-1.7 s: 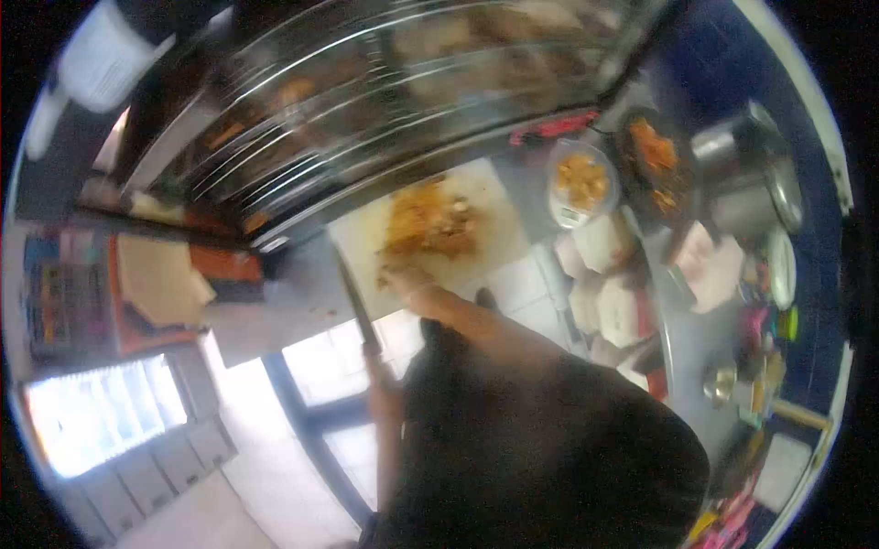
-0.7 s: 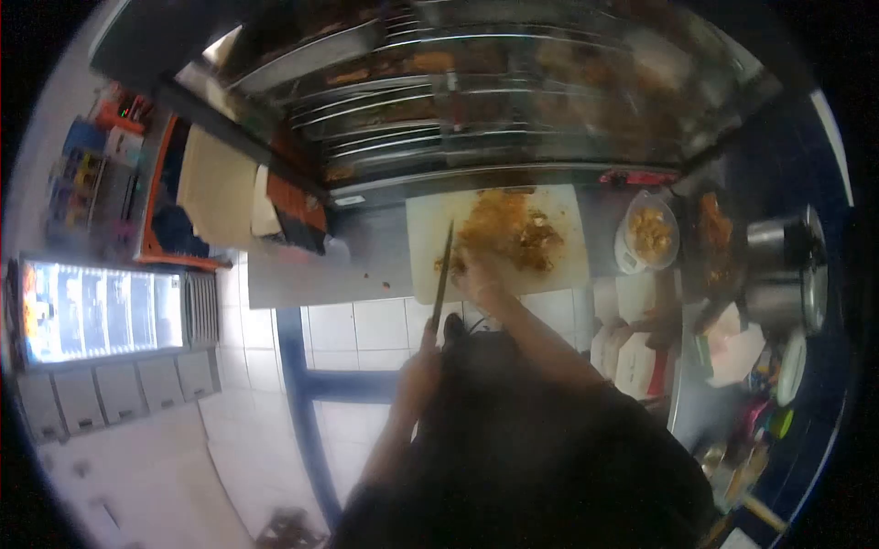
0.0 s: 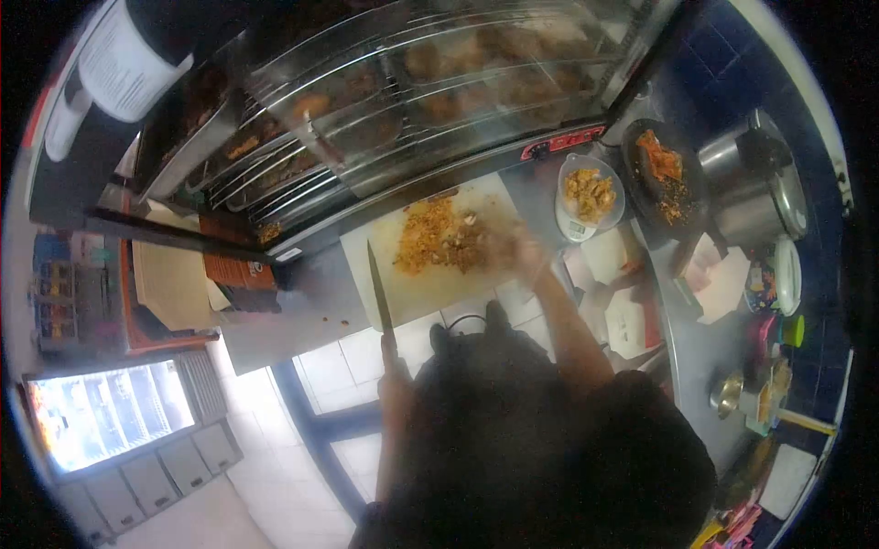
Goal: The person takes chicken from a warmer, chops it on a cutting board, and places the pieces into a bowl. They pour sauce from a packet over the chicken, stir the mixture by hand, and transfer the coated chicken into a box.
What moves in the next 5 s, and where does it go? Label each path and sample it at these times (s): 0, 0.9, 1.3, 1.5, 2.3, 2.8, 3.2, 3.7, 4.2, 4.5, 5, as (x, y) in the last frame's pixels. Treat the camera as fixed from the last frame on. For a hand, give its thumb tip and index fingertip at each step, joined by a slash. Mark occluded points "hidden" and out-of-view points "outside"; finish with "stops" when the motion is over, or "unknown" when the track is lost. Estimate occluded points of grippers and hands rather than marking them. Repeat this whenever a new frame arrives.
long kitchen knife: (380, 302) (382, 299) (370, 301) (376, 293) (387, 287) (349, 300) (354, 290) (359, 301) (370, 305) (369, 309) (365, 310)
left hand: (399, 359)/(385, 339) (404, 363)/(390, 341) (400, 365)/(378, 343) (405, 365)/(384, 341) (411, 349)/(391, 327) (386, 365)/(363, 348) (385, 359)/(360, 339) (388, 362)/(394, 366) (388, 366)/(383, 352) (385, 372)/(369, 350) (379, 370)/(364, 349)
right hand: (503, 221)/(492, 224) (499, 230)/(494, 216) (399, 300)/(396, 288) (395, 287)/(388, 276) (408, 290)/(406, 282) (379, 303)/(375, 298) (525, 214)/(531, 205) (537, 186)/(538, 171) (147, 176)/(149, 157) (141, 145)/(163, 112) (155, 207)/(153, 174)

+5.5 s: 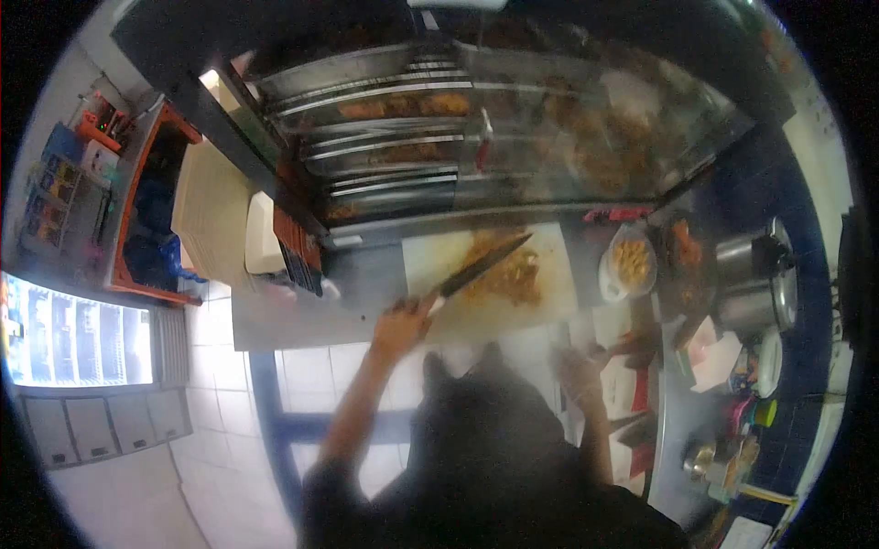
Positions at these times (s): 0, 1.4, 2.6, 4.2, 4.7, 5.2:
long kitchen knife: (475, 269) (505, 250) hidden hidden hidden hidden
clear plastic scale bowl: (632, 259) (640, 263) (706, 471) (628, 275) (630, 283) (630, 283)
left hand: (432, 314)/(437, 286) (470, 291)/(464, 273) (627, 394)/(627, 385) (569, 361)/(566, 351) (679, 434)/(689, 422) (699, 470)/(699, 460)
right hand: (558, 359)/(551, 349) (645, 308)/(640, 300) (699, 489)/(694, 491) (650, 330)/(642, 318) (727, 484)/(724, 480) (758, 455)/(756, 457)

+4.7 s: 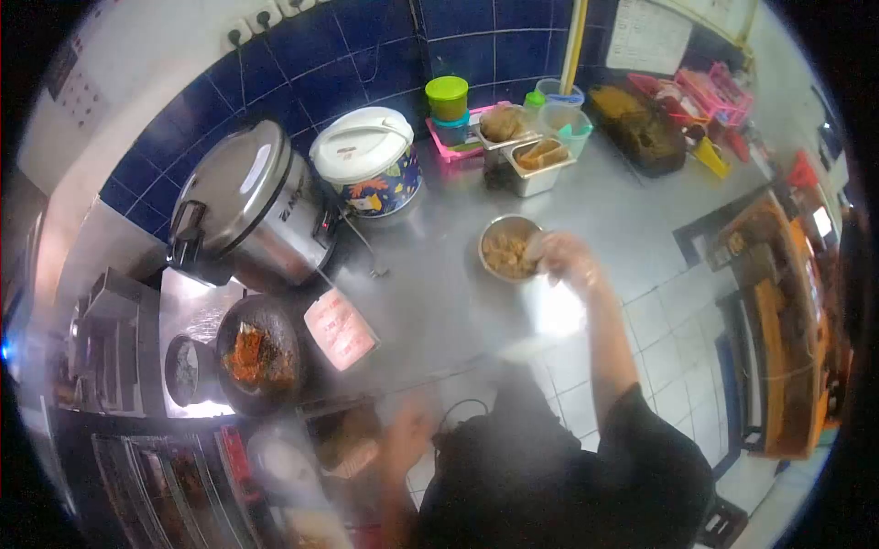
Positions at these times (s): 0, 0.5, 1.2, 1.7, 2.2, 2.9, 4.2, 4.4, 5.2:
clear plastic sauce packet: (503, 124) (503, 117) (480, 241) (468, 258) (467, 260) (473, 253) (492, 250) (477, 245) (484, 241)
left hand: (427, 418)/(414, 390) (503, 332)/(490, 323) (500, 238)/(469, 232) (479, 266)/(480, 286) (504, 270)/(489, 261) (491, 250)/(490, 256) (510, 239)/(496, 256) (498, 235)/(485, 252) (503, 233)/(486, 251)
right hand: (545, 236)/(539, 239) (510, 104)/(515, 103) (502, 196)/(492, 206) (509, 280)/(502, 272) (510, 278)/(508, 288) (509, 258)/(493, 253) (506, 243)/(490, 245) (497, 232)/(479, 237) (507, 223)/(489, 232)

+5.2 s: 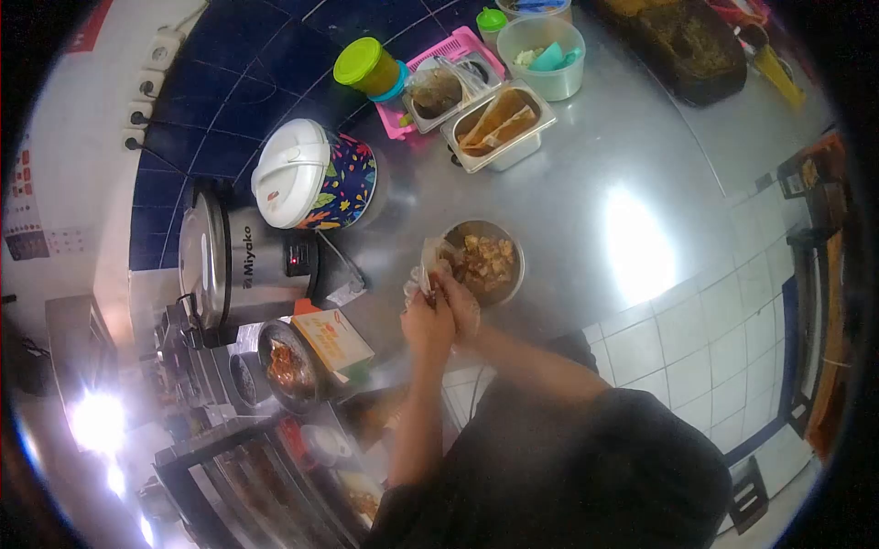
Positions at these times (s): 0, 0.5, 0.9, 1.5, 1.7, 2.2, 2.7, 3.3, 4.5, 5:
round steel mixing bowl: (481, 264) (481, 264) (481, 264) (481, 264) (481, 264) (481, 264) (481, 264) (481, 264) (481, 264) (461, 263)
clear plastic sauce packet: (434, 269) (455, 267) (466, 269) (426, 264) (439, 266) (430, 286) (433, 299) (419, 297) (417, 95) (434, 87)
left hand: (439, 277)/(430, 289) (462, 275)/(449, 279) (467, 285)/(457, 286) (432, 277)/(422, 276) (444, 279)/(432, 276) (430, 287)/(430, 293) (415, 293)/(416, 295) (384, 298)/(393, 295) (382, 110)/(388, 108) (432, 283)/(425, 274)
right hand: (441, 262)/(420, 278) (469, 258)/(439, 266) (476, 265)/(446, 275) (434, 257)/(412, 270) (444, 255)/(420, 270) (453, 261)/(428, 270) (454, 263)/(431, 278) (469, 336)/(455, 327) (573, 298)/(574, 280) (505, 247)/(508, 233)

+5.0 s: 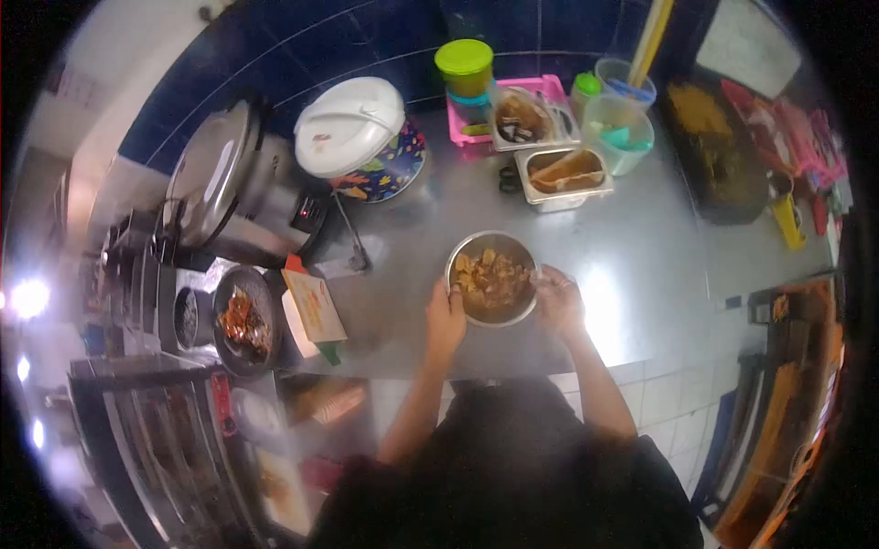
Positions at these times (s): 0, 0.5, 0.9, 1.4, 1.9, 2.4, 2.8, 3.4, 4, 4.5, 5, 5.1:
round steel mixing bowl: (492, 279) (482, 308) (457, 302) (445, 299) (462, 303) (452, 306) (454, 303) (440, 294) (424, 302) (448, 301) (458, 304) (457, 307)
left hand: (457, 287)/(449, 276) (445, 338)/(439, 317) (430, 326)/(424, 308) (421, 316)/(419, 302) (428, 309)/(428, 293) (424, 301)/(425, 292) (417, 308)/(417, 291) (410, 316)/(411, 302) (405, 320)/(407, 306) (413, 314)/(414, 302) (428, 320)/(426, 302) (431, 321)/(429, 302)
right hand: (537, 278)/(538, 267) (528, 305)/(527, 292) (525, 313)/(529, 298) (566, 318)/(568, 301) (607, 334)/(615, 310) (623, 338)/(633, 312) (627, 336)/(639, 310) (614, 333)/(628, 306) (608, 338)/(624, 308) (593, 338)/(605, 306) stops

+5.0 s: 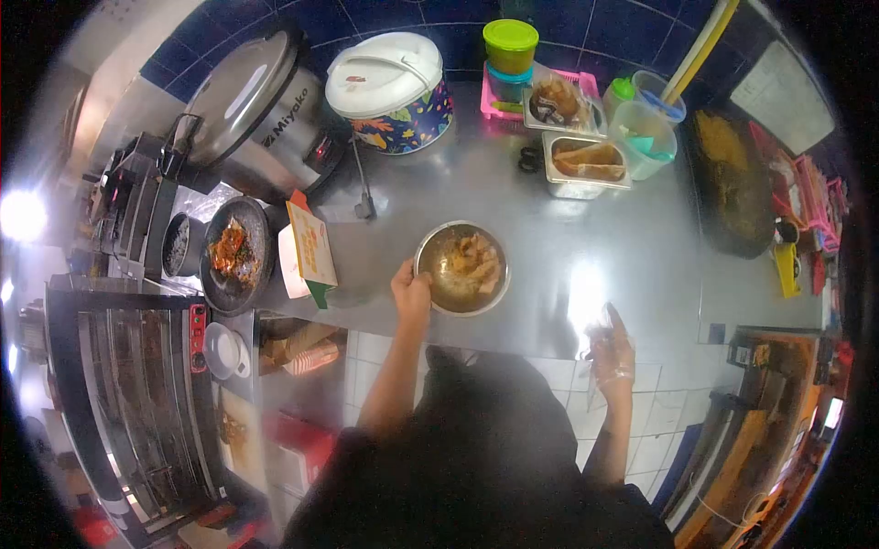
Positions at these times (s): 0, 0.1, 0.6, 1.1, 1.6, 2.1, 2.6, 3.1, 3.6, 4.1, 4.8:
round steel mixing bowl: (461, 268) (460, 270) (463, 265) (472, 268) (466, 269) (434, 271) (428, 270) (440, 270) (439, 275) (432, 274) (339, 360)
left hand: (428, 277)/(430, 260) (431, 279)/(432, 260) (430, 273)/(432, 256) (435, 271)/(436, 251) (431, 276)/(433, 261) (406, 281)/(407, 264) (401, 281)/(403, 264) (403, 276)/(403, 258) (399, 278)/(401, 259) (394, 279)/(393, 260) (323, 382)/(315, 366)
right hand: (593, 329)/(609, 301) (593, 329)/(610, 301) (587, 331)/(606, 305) (582, 333)/(601, 305) (575, 333)/(593, 307) (559, 323)/(576, 296) (552, 324)/(572, 294) (553, 330)/(576, 297) (557, 335)/(574, 299) (543, 330)/(565, 300) (313, 281)/(329, 261)

